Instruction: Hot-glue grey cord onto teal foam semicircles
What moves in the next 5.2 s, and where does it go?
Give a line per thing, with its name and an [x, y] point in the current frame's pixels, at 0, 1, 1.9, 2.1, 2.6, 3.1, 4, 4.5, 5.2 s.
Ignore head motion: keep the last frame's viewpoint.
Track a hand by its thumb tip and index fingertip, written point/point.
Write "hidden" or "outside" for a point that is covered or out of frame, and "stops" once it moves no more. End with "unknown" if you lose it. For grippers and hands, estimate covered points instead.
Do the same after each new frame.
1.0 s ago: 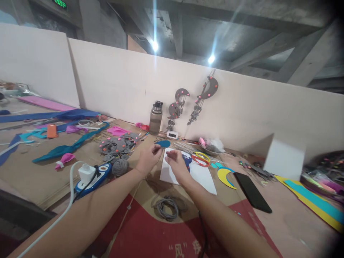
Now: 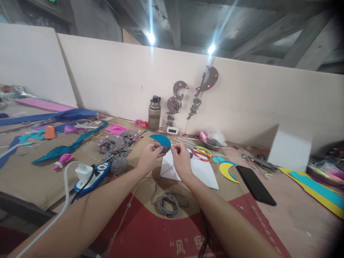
teal foam crescent partly wrapped in grey cord: [162, 140] [161, 141] [161, 141] [162, 139] [162, 140] [167, 140] [171, 145] [167, 142] [158, 137]
blue hot glue gun: [191, 155] [191, 155] [191, 155] [191, 155] [191, 155] [191, 155] [191, 155] [191, 155] [179, 154]
left hand: [164, 147]/[161, 147] [161, 148]/[158, 148] [160, 149]/[159, 147] [163, 147]/[162, 147] [163, 147]/[162, 147] [170, 155]/[166, 149] [167, 148]/[165, 147] [159, 142]/[159, 143] [153, 139]/[152, 140]
right hand: [173, 147]/[173, 148] [173, 148]/[172, 150] [169, 148]/[171, 151] [171, 147]/[173, 150] [170, 147]/[171, 151] [175, 146]/[174, 150] [171, 149]/[169, 150] [167, 151]/[163, 153] [182, 160]/[186, 160]

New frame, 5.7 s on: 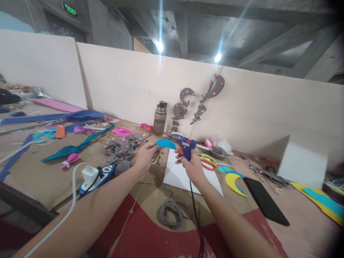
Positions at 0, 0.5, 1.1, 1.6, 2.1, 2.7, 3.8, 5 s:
teal foam crescent partly wrapped in grey cord: [166, 143] [161, 144] [161, 145] [161, 144] [162, 142] [162, 140] [171, 148] [177, 150]
blue hot glue gun: [185, 145] [176, 151] [175, 152] [176, 152] [176, 152] [176, 152] [198, 164] [198, 164]
left hand: [160, 146]/[158, 146] [162, 147]/[160, 147] [163, 148]/[161, 148] [162, 148]/[160, 147] [160, 145]/[158, 145] [158, 143]/[157, 143] [167, 151]/[167, 150] [169, 151]/[166, 152]
right hand: [182, 157]/[180, 150] [174, 159]/[173, 155] [174, 160]/[173, 157] [174, 160]/[174, 157] [175, 160]/[174, 156] [175, 160]/[175, 155] [168, 159]/[171, 155] [179, 155]/[178, 158]

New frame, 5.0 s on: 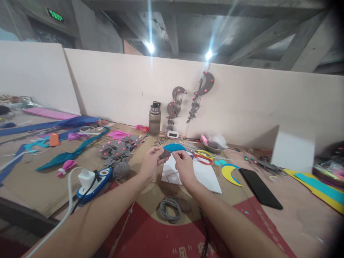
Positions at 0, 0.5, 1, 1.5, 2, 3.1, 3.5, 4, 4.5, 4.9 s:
teal foam crescent partly wrapped in grey cord: [173, 148] [173, 146] [174, 146] [174, 147] [174, 145] [164, 145] [165, 145] [164, 144] [154, 139] [148, 137]
left hand: [164, 149]/[162, 150] [164, 149]/[162, 150] [164, 150]/[163, 150] [164, 148]/[163, 149] [164, 148]/[164, 150] [168, 153]/[167, 154] [169, 153]/[167, 154] [166, 151]/[166, 152] [156, 145]/[156, 146] [152, 144]/[151, 145]

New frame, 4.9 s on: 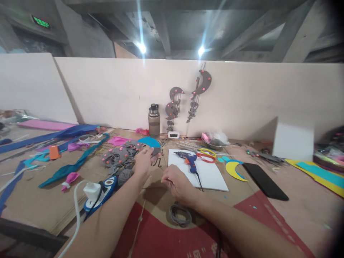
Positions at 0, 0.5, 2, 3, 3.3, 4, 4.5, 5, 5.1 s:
teal foam crescent partly wrapped in grey cord: [150, 143] [150, 143] [161, 145] [152, 143] [153, 143] [157, 145] stops
blue hot glue gun: [190, 159] [190, 159] [190, 159] [187, 160] [185, 159] [179, 157] stops
left hand: [155, 149]/[154, 150] [155, 148]/[154, 150] [164, 151]/[163, 153] [156, 148]/[155, 148] [159, 149]/[155, 150] [162, 153]/[160, 154] stops
right hand: [165, 179]/[165, 182] [172, 163]/[171, 166] [173, 162]/[170, 166] [186, 160]/[193, 159] unknown

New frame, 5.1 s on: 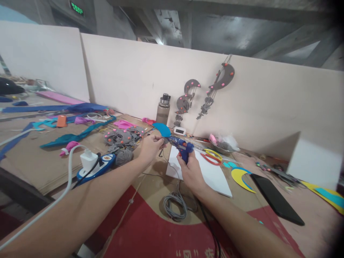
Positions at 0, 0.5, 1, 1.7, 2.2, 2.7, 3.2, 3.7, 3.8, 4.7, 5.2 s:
teal foam crescent partly wrapped in grey cord: [163, 130] [162, 129] [160, 128] [166, 132] [177, 138] [174, 134] [176, 137] [176, 138] [176, 138] [175, 139] [177, 137]
blue hot glue gun: [183, 147] [184, 147] [186, 147] [189, 152] [199, 156] stops
left hand: [165, 139]/[164, 139] [165, 138]/[163, 138] [164, 136]/[163, 137] [169, 140]/[166, 140] [174, 145]/[175, 145] [175, 142]/[173, 143] [177, 144]/[174, 145] [178, 145]/[173, 147] [178, 146]/[174, 147] [173, 147]/[173, 145] [177, 145]/[175, 145]
right hand: [179, 156]/[181, 150] [181, 156]/[182, 150] [182, 155]/[183, 149] [190, 155]/[195, 156] [174, 154]/[179, 149] [180, 150]/[178, 153] [186, 148]/[185, 152] [186, 149]/[184, 150] [186, 149]/[184, 149] [183, 149]/[183, 152] [186, 147]/[187, 151]

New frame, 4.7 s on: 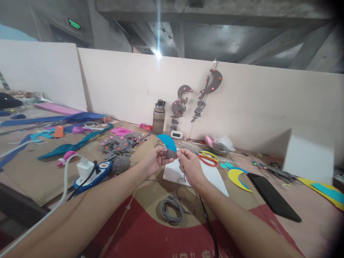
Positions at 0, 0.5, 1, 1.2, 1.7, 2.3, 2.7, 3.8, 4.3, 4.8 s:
teal foam crescent partly wrapped in grey cord: [169, 143] [171, 141] [169, 143] [170, 142] [170, 141] [173, 144] [181, 149] [166, 136] [167, 135] [166, 140]
blue hot glue gun: [192, 158] [192, 158] [192, 158] [192, 158] [192, 158] [192, 158] [192, 158] [186, 158] [186, 153] [185, 146]
left hand: [167, 151]/[168, 149] [171, 148]/[169, 149] [168, 150]/[168, 149] [169, 149]/[170, 149] [169, 148]/[170, 147] [177, 157]/[174, 153] [176, 154]/[174, 155] [162, 142]/[162, 142] [163, 141]/[162, 142] [164, 145]/[164, 147]
right hand: [177, 152]/[178, 155] [180, 150]/[182, 154] [178, 151]/[179, 154] [179, 151]/[180, 154] [178, 151]/[180, 155] [179, 153]/[178, 156] [177, 156]/[173, 155] [186, 151]/[188, 154] unknown

